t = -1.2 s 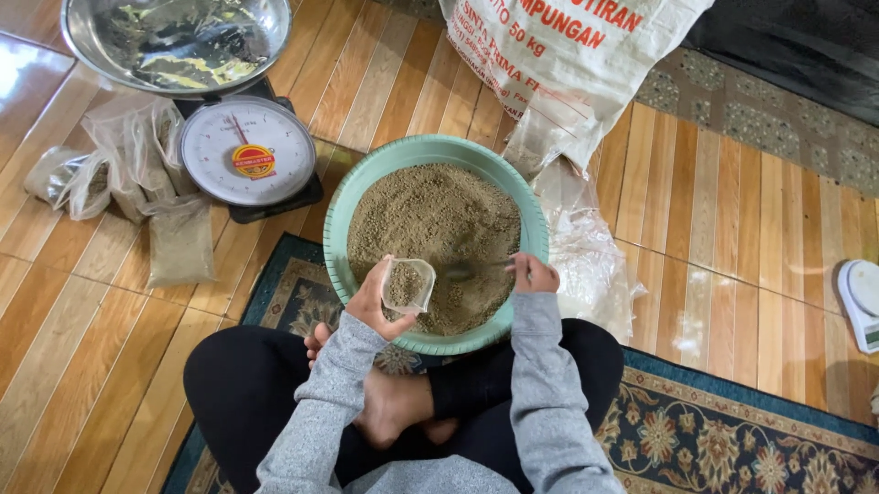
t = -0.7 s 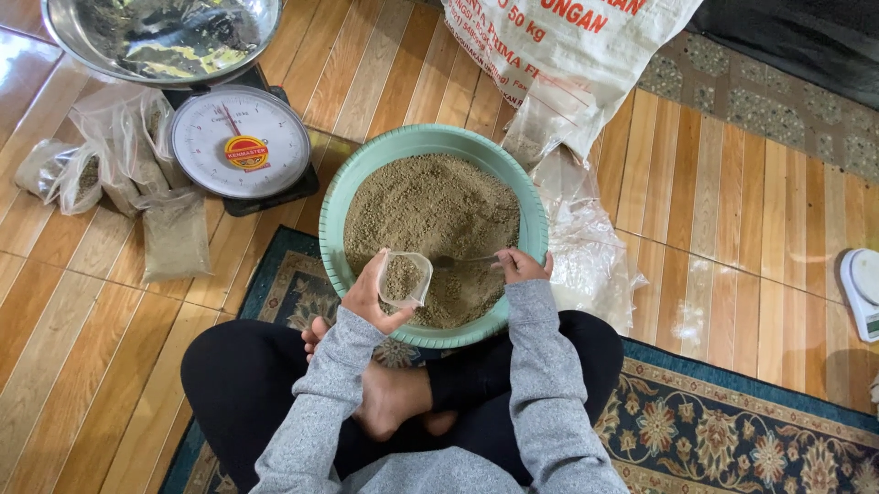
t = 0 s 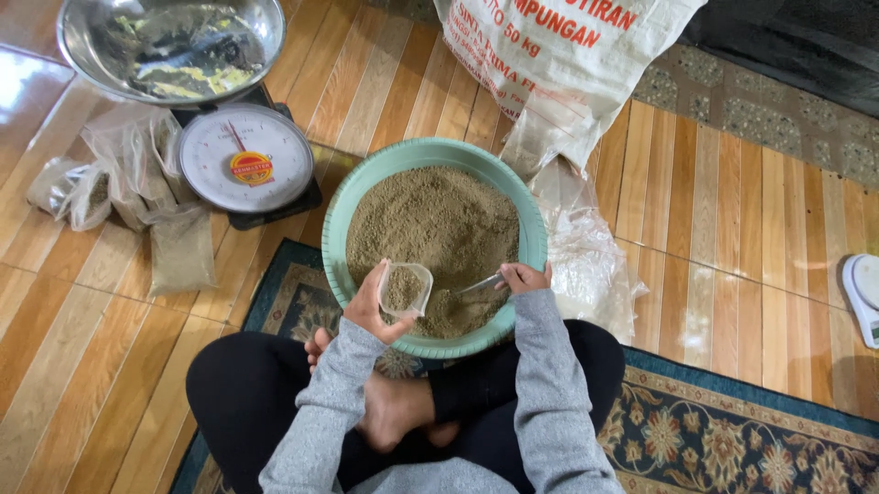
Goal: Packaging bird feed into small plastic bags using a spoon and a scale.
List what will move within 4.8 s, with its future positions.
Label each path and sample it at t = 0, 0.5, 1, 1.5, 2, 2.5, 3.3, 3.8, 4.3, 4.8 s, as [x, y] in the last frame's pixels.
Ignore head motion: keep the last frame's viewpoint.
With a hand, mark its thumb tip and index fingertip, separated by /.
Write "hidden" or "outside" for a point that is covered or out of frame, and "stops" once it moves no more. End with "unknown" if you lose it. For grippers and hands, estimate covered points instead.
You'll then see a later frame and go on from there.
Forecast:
metal spoon: [479, 285] [500, 265] [466, 278] [512, 334] [512, 334] [512, 334] [512, 334] [512, 334] hidden hidden
small clear zip bag of bird feed: [404, 291] [405, 291] [405, 287] [399, 287] [408, 288] [432, 287] [441, 265] [446, 275] [440, 298] [462, 285]
left hand: [417, 315]/[385, 262] [415, 317]/[383, 259] [420, 312]/[393, 257] [389, 305]/[384, 262] [402, 277]/[402, 265] [413, 271]/[414, 263] [413, 250]/[406, 248] [418, 258]/[416, 259] [414, 296]/[411, 267] [457, 332]/[454, 286]
right hand: [504, 257]/[501, 281] [550, 253]/[539, 259] [507, 262]/[493, 266] [553, 291]/[543, 294] [499, 329]/[500, 324] [466, 297]/[476, 282] [501, 247]/[500, 246] [500, 260]/[495, 252] [471, 274]/[467, 276] [518, 264]/[505, 260]

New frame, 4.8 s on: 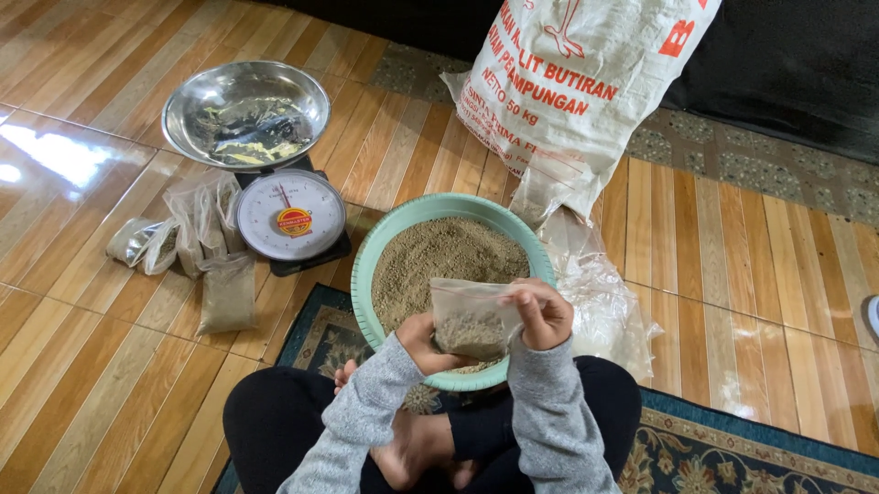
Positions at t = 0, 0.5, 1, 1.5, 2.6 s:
small clear zip bag of bird feed: [472, 318] [465, 284] [480, 299] [479, 309] [496, 318]
left hand: [470, 364]/[467, 321] [471, 345]/[458, 305] [466, 330]/[457, 315] [458, 326]/[456, 308] [458, 324]/[471, 321]
right hand: [522, 296]/[510, 293] [471, 337]/[478, 297] [469, 333]/[481, 309] [506, 316]/[501, 333] [524, 323]/[523, 323]

